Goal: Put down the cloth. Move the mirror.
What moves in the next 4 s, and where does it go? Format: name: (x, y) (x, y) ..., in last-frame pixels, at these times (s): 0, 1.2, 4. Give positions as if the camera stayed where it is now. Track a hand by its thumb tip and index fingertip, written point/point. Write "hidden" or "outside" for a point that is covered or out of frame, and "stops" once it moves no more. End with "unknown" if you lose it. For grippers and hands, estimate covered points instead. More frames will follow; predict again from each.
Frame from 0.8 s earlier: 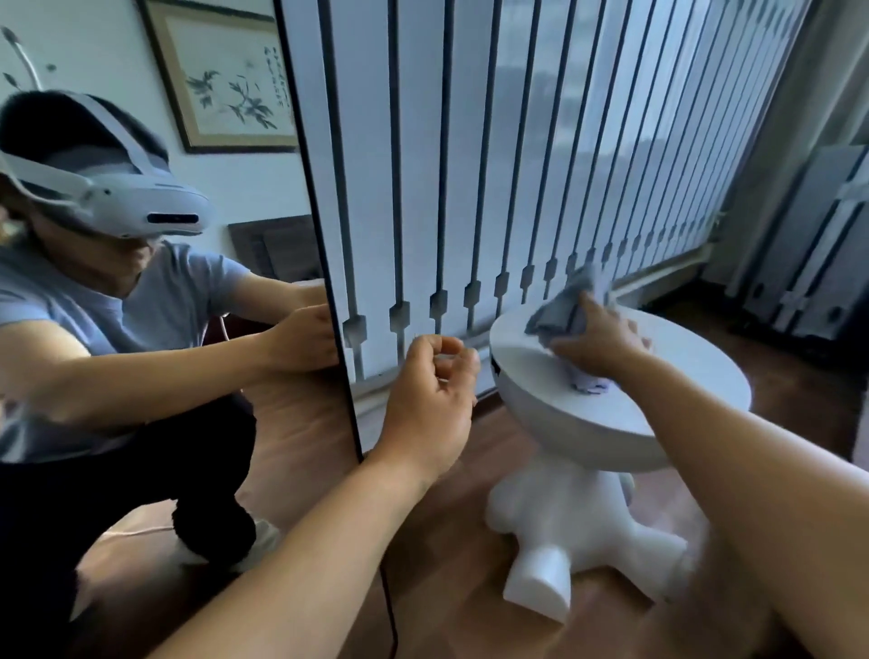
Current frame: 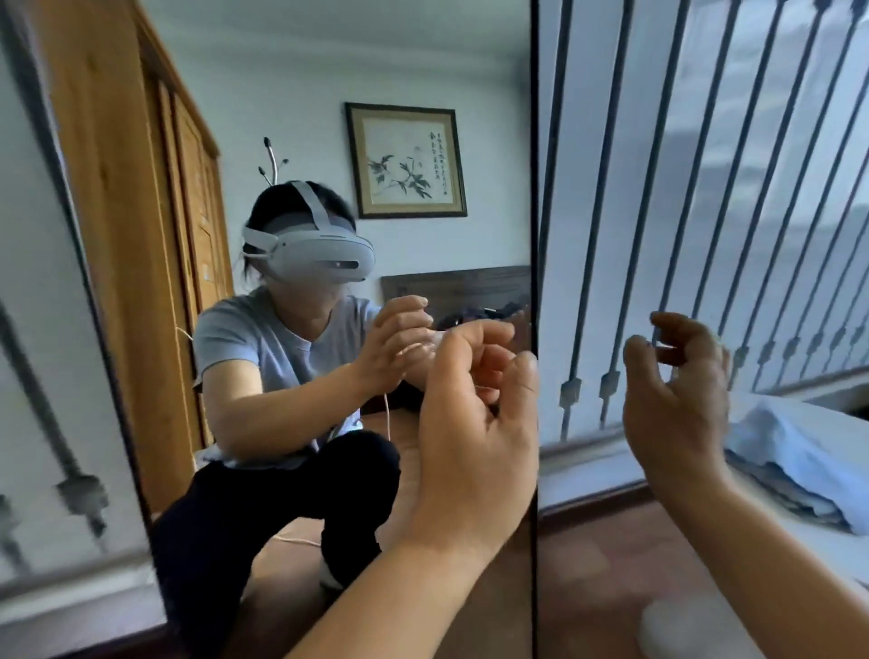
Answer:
left hand: (534, 350)/(525, 331) outside unknown
right hand: (642, 335)/(652, 310) outside unknown

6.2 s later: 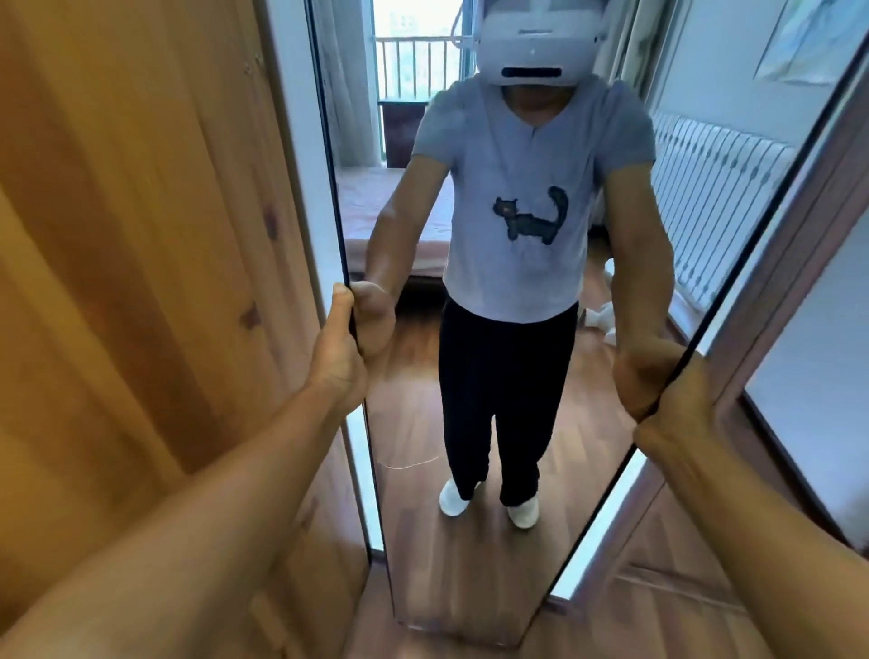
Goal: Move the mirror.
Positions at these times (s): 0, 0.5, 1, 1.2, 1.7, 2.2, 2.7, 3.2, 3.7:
black-framed full-length mirror: hidden hidden (490, 325) (490, 324) (496, 301) (498, 301) (493, 300) (487, 353) (487, 353)

